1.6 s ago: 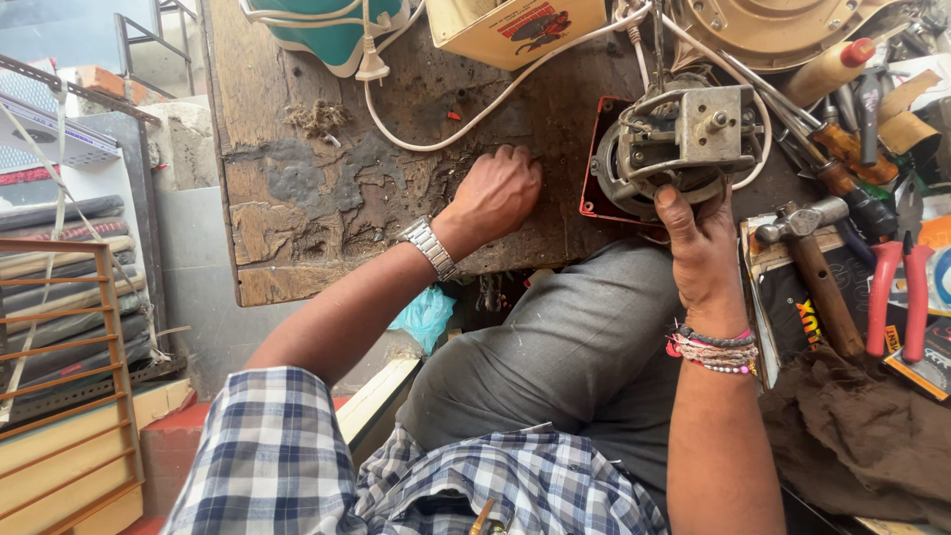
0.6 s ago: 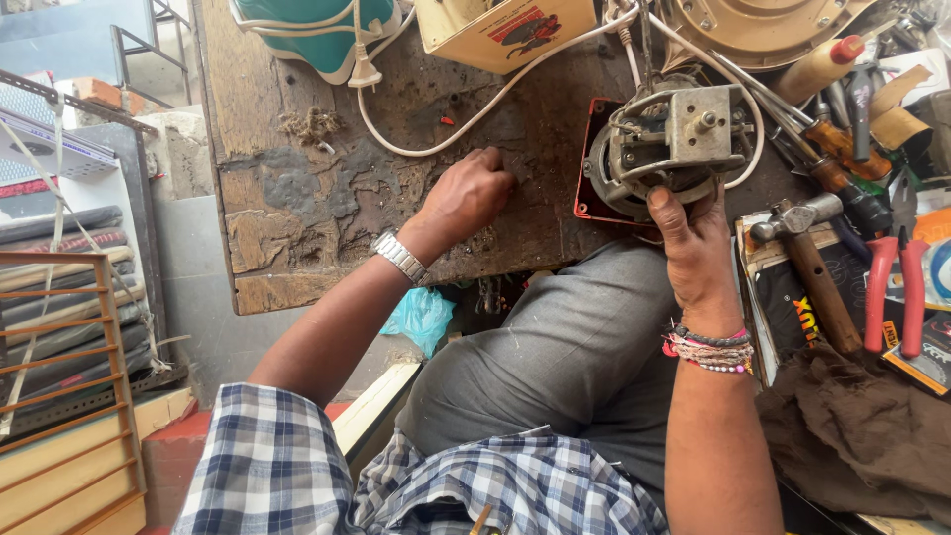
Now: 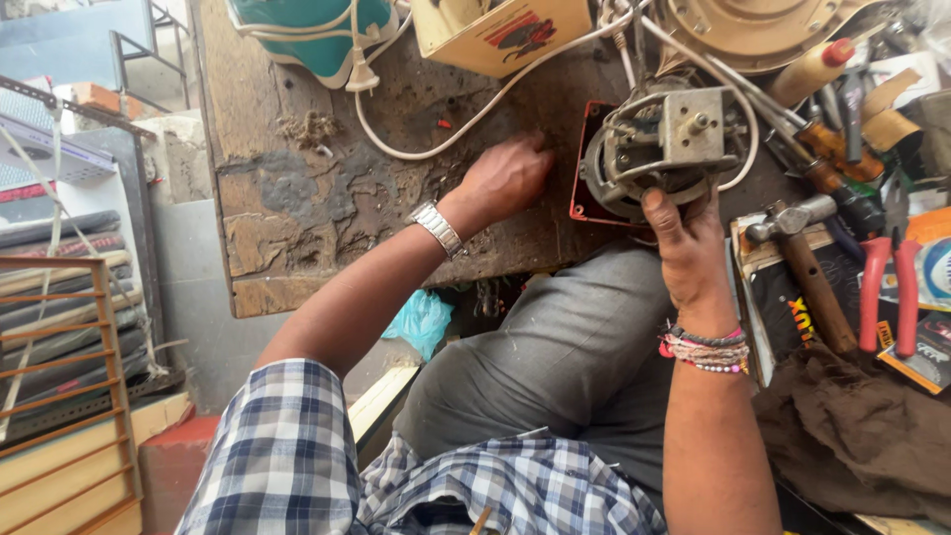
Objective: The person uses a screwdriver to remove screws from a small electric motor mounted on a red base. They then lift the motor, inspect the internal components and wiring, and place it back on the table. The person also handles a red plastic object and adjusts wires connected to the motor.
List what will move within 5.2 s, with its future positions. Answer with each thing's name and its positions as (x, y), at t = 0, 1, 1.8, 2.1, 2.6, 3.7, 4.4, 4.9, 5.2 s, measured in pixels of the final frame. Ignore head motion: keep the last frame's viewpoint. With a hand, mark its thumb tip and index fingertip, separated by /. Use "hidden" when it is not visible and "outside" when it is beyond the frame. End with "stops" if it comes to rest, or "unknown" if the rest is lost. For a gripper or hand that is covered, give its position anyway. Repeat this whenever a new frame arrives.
small metal electric motor: (663, 146) (667, 142) (665, 137) (665, 141) (663, 146) (660, 141) (640, 149) (630, 146) (629, 144)
red square plastic base: (590, 181) (590, 181) (590, 181) (590, 181) (590, 181) (590, 181) (663, 215) (668, 204) (668, 204)
left hand: (540, 169)/(539, 165) (491, 158)/(481, 142) (427, 56)/(421, 36) (457, 99)/(447, 87) (420, 124)/(420, 115) (582, 253)/(573, 109) (599, 242)/(593, 97) (648, 217)/(548, 73) (649, 200)/(535, 84)
right hand: (653, 196)/(677, 146) (651, 197)/(679, 147) (651, 195)/(677, 147) (651, 195)/(678, 149) (650, 199)/(677, 152) (649, 195)/(680, 150) (652, 243)/(699, 200) (695, 299)/(703, 255) (611, 344)/(616, 277)

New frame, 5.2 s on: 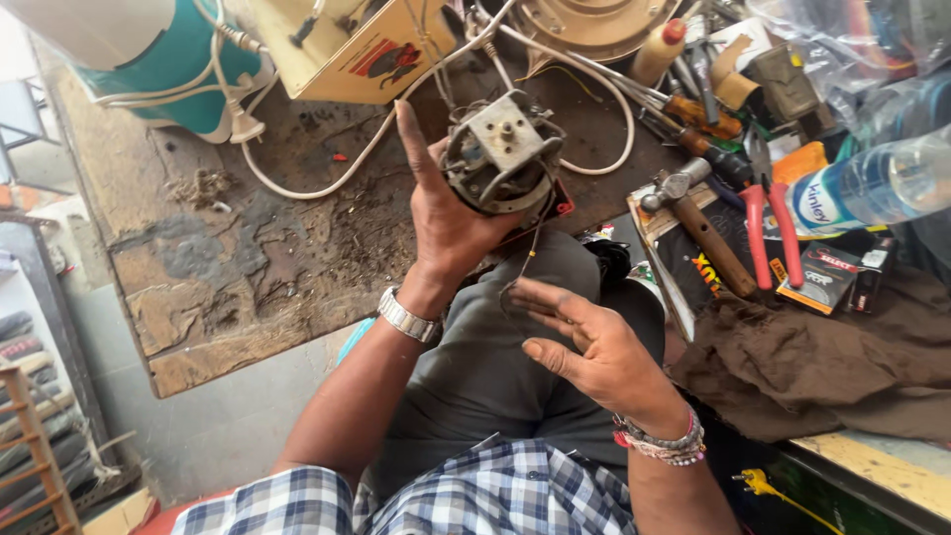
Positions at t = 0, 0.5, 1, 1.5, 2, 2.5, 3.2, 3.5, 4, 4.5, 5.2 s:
small metal electric motor: (501, 155) (319, 131) (111, 271) (81, 299) (90, 284) (93, 285) (152, 243) (318, 175) (488, 93) (490, 127) (489, 126)
red square plastic base: (550, 202) (550, 202) (492, 180) (612, 43) (472, 129) (596, 113) (522, 174) (493, 192) stops
left hand: (537, 200)/(393, 119) (404, 184)/(130, 150) (235, 301)/outside (171, 343)/outside (204, 341)/outside (217, 327)/outside (271, 282)/outside (406, 241)/(146, 166) (530, 139)/(365, 28) (522, 164)/(388, 60) (520, 173)/(405, 62)
right hand: (530, 348)/(523, 281) (574, 227)/(568, 177) (532, 226)/(517, 207) (692, 69)/(657, 50) (525, 125)/(497, 119) (640, 154)/(619, 144) (579, 213)/(559, 208) (543, 227)/(537, 192) (621, 225)/(616, 202) (625, 227)/(622, 204) (595, 217)/(625, 159)

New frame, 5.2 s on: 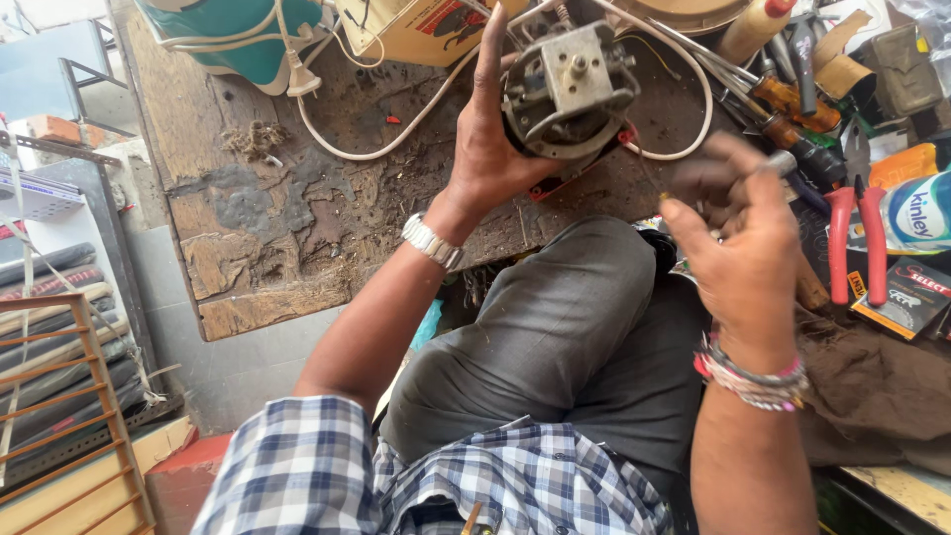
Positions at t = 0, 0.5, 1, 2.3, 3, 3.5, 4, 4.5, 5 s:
left hand: (588, 149)/(490, 13) (523, 245)/(437, 162) (534, 261)/(518, 179) (496, 87)/(512, 41) (460, 126)/(463, 96) (431, 207)/(390, 166) stops
right hand: (665, 205)/(710, 145) (633, 197)/(728, 145) (633, 225)/(694, 177) (592, 221)/(591, 217) (590, 227)/(589, 220) (581, 224)/(577, 216) (716, 269)/(736, 238) (713, 265)/(730, 247) (716, 264)/(729, 251)

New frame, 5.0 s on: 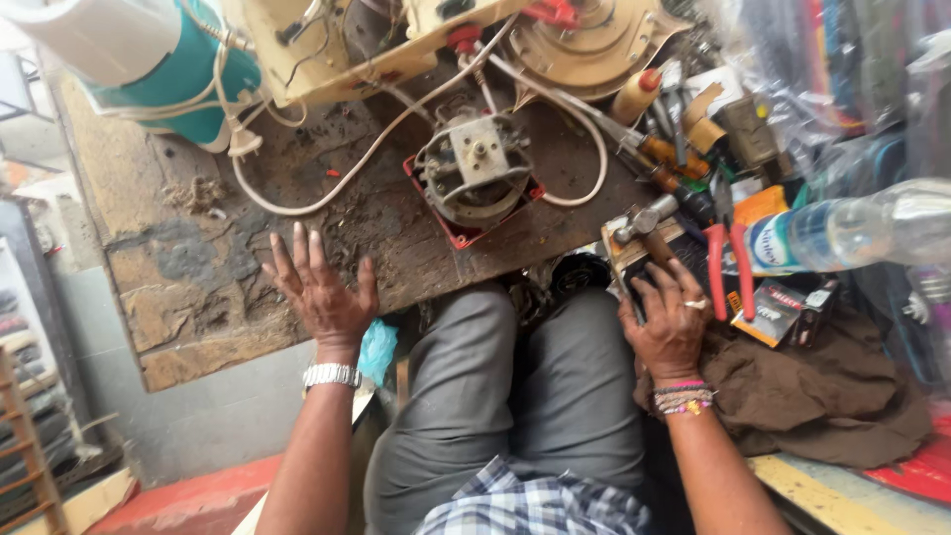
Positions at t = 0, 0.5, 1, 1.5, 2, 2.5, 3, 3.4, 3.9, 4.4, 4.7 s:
small metal electric motor: (477, 169) (477, 169) (477, 169) (477, 169) (461, 172) (458, 195) (457, 197) (454, 197) (464, 195) (451, 199) (451, 199)
red square plastic base: (470, 221) (470, 221) (470, 221) (470, 221) (459, 232) (465, 235) (462, 236) (423, 244) (431, 236) (397, 289) (397, 289)
left hand: (365, 257)/(314, 230) (352, 255)/(301, 229) (358, 256)/(304, 232) (361, 258)/(308, 233) (475, 252)/(395, 142) (448, 270)/(410, 153) (477, 273)/(379, 145) (355, 91)/(378, 91) (337, 122)/(337, 99) (368, 203)/(377, 190) (392, 224)/(385, 210)
right hand: (628, 293)/(637, 280) (624, 299)/(635, 288) (642, 271)/(648, 271) (689, 280)/(686, 268) (517, 173)/(522, 159) (515, 222)/(517, 197) (508, 247)/(503, 164) (497, 243)/(491, 153) (503, 243)/(498, 150) (504, 263)/(509, 246) (498, 281)/(488, 283)

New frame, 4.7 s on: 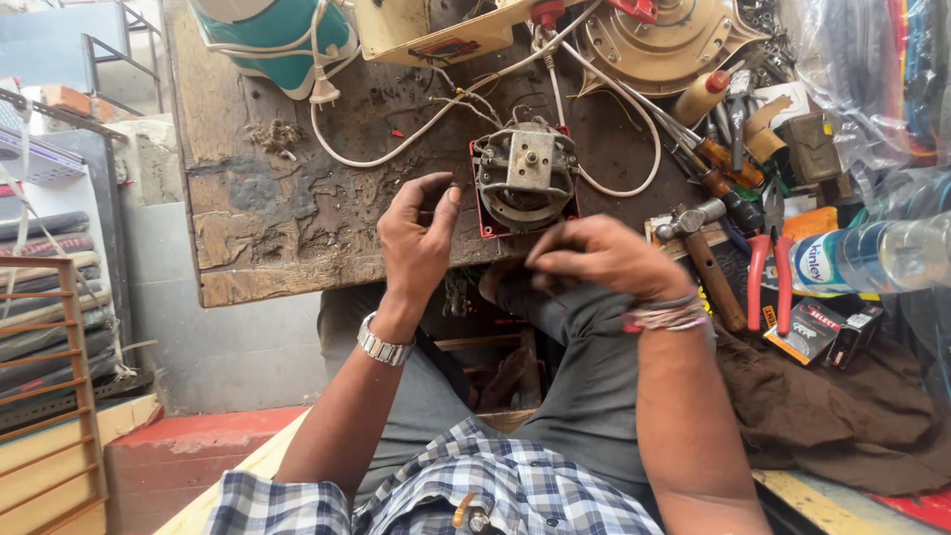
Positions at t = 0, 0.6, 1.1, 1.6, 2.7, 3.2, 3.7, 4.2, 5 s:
left hand: (455, 191)/(449, 178) (447, 174)/(449, 161) (484, 149)/(479, 162) (465, 153)/(470, 162) (270, 192)/(316, 173) (289, 111)/(283, 82) (350, 136)/(334, 71) (410, 211)/(394, 198) (386, 100)/(380, 91)
right hand: (545, 265)/(533, 265) (605, 184)/(593, 190) (592, 173)/(589, 173) (584, 173)/(582, 170) (342, 266)/(317, 205) (405, 89)/(410, 15) (371, 100)/(358, 59) (654, 82)/(671, 44) (621, 114)/(621, 89)

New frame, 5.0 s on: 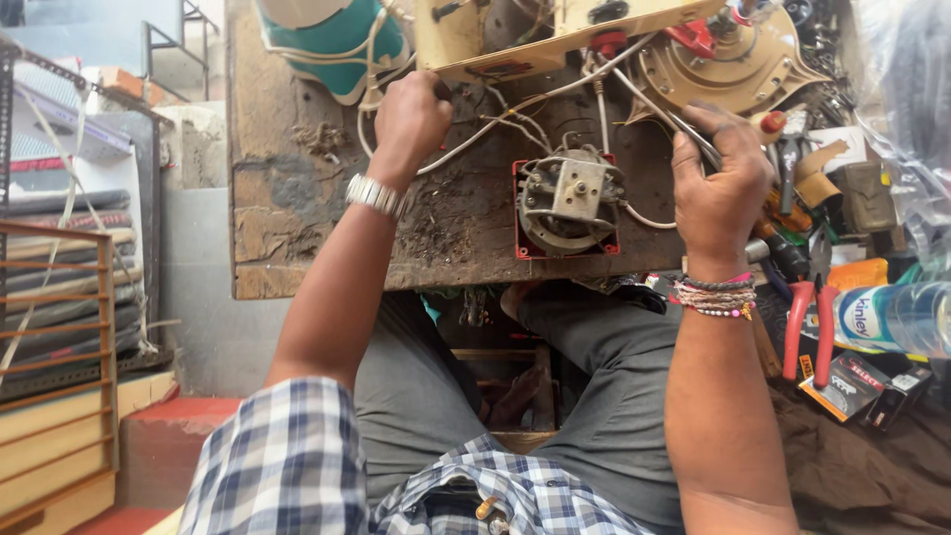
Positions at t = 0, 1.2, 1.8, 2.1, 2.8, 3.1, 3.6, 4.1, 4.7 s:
wooden-handled ball-peen hammer: (758, 297) (758, 297) hidden hidden (748, 279) (734, 278) outside (799, 282) (750, 291)
left hand: (444, 101)/(440, 91) (483, 199)/(476, 176) (480, 203)/(478, 188) (474, 207)/(472, 194) (457, 225)/(457, 209) (466, 232)/(469, 217) (444, 213)/(447, 198) (433, 186)/(431, 164) (410, 197)/(385, 170)
right hand: (682, 137)/(687, 112) (633, 193)/(646, 182) (678, 192)/(694, 177) (687, 188)/(699, 180) (718, 307)/(755, 293) (704, 303)/(740, 293) outside (784, 305)/(813, 281) (666, 277)/(673, 262)

